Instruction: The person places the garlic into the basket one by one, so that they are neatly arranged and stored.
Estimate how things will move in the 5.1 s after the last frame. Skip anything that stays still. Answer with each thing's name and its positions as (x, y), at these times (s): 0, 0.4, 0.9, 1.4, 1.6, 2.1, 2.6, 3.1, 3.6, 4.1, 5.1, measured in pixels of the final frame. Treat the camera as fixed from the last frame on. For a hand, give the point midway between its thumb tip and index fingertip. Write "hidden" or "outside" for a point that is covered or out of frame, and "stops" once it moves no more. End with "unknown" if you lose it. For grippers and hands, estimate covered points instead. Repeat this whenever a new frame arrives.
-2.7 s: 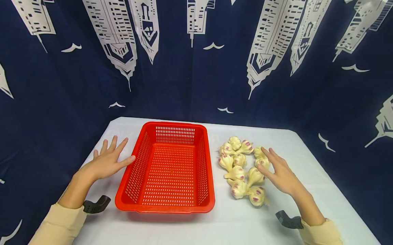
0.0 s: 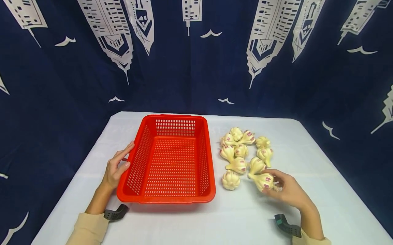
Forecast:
white garlic bulb with purple streaks: (264, 182) (264, 179) (259, 167) (251, 156) (248, 153) (239, 145) (229, 139) (216, 128) (202, 122) (193, 121) (177, 123)
right hand: (266, 181) (265, 179) (260, 167) (252, 155) (250, 153) (242, 145) (233, 138) (219, 128) (207, 123) (196, 122) (180, 124)

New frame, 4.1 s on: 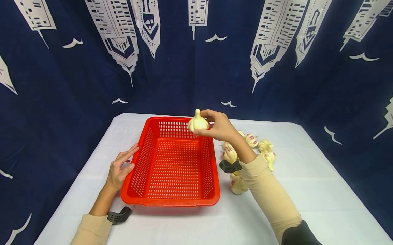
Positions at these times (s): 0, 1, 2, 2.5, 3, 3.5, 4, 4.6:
white garlic bulb with purple streaks: (198, 123) (182, 125) (162, 127) (162, 133) (161, 136) stops
right hand: (201, 125) (184, 126) (166, 127) (166, 132) (166, 135) (164, 135) (166, 124) (171, 122)

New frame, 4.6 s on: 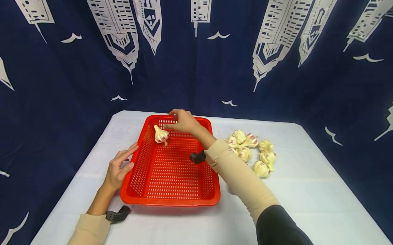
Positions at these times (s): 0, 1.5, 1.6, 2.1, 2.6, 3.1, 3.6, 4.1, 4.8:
right hand: (171, 121) (206, 141) (208, 142) (223, 151) (236, 160) (246, 170) (246, 178) (243, 180) (243, 183)

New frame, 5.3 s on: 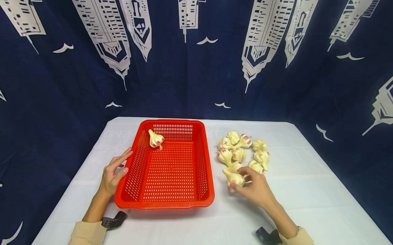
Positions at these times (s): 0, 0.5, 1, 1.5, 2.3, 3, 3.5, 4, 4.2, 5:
white garlic bulb with purple streaks: (235, 180) (236, 174) (233, 170) (226, 163) (208, 144) (194, 131) (180, 123) (172, 124) (169, 125) (169, 137)
right hand: (238, 179) (240, 174) (236, 169) (230, 163) (213, 146) (199, 133) (185, 125) (177, 125) (174, 126) (175, 138)

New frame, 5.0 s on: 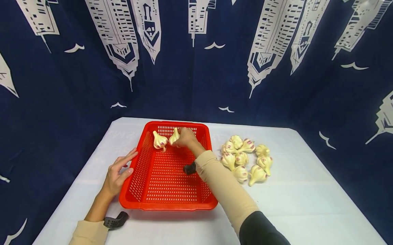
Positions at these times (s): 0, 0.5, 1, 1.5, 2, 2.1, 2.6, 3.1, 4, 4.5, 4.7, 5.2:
right hand: (179, 140) (177, 143) (177, 144) (180, 142) (180, 131) (180, 129) (185, 129) (198, 131) (217, 140) (227, 147) (231, 151) (242, 161)

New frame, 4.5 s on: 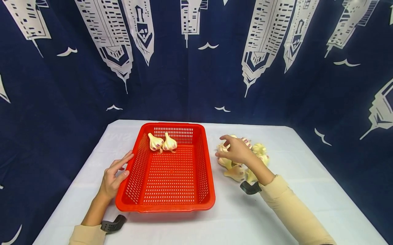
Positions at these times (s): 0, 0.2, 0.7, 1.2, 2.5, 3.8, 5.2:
white garlic bulb with purple streaks: (236, 173) (236, 173) (236, 173) (236, 173) (236, 174) (238, 168) (237, 159)
right hand: (222, 147) (227, 151) (238, 160) (238, 166) (239, 173) (241, 170) (238, 159)

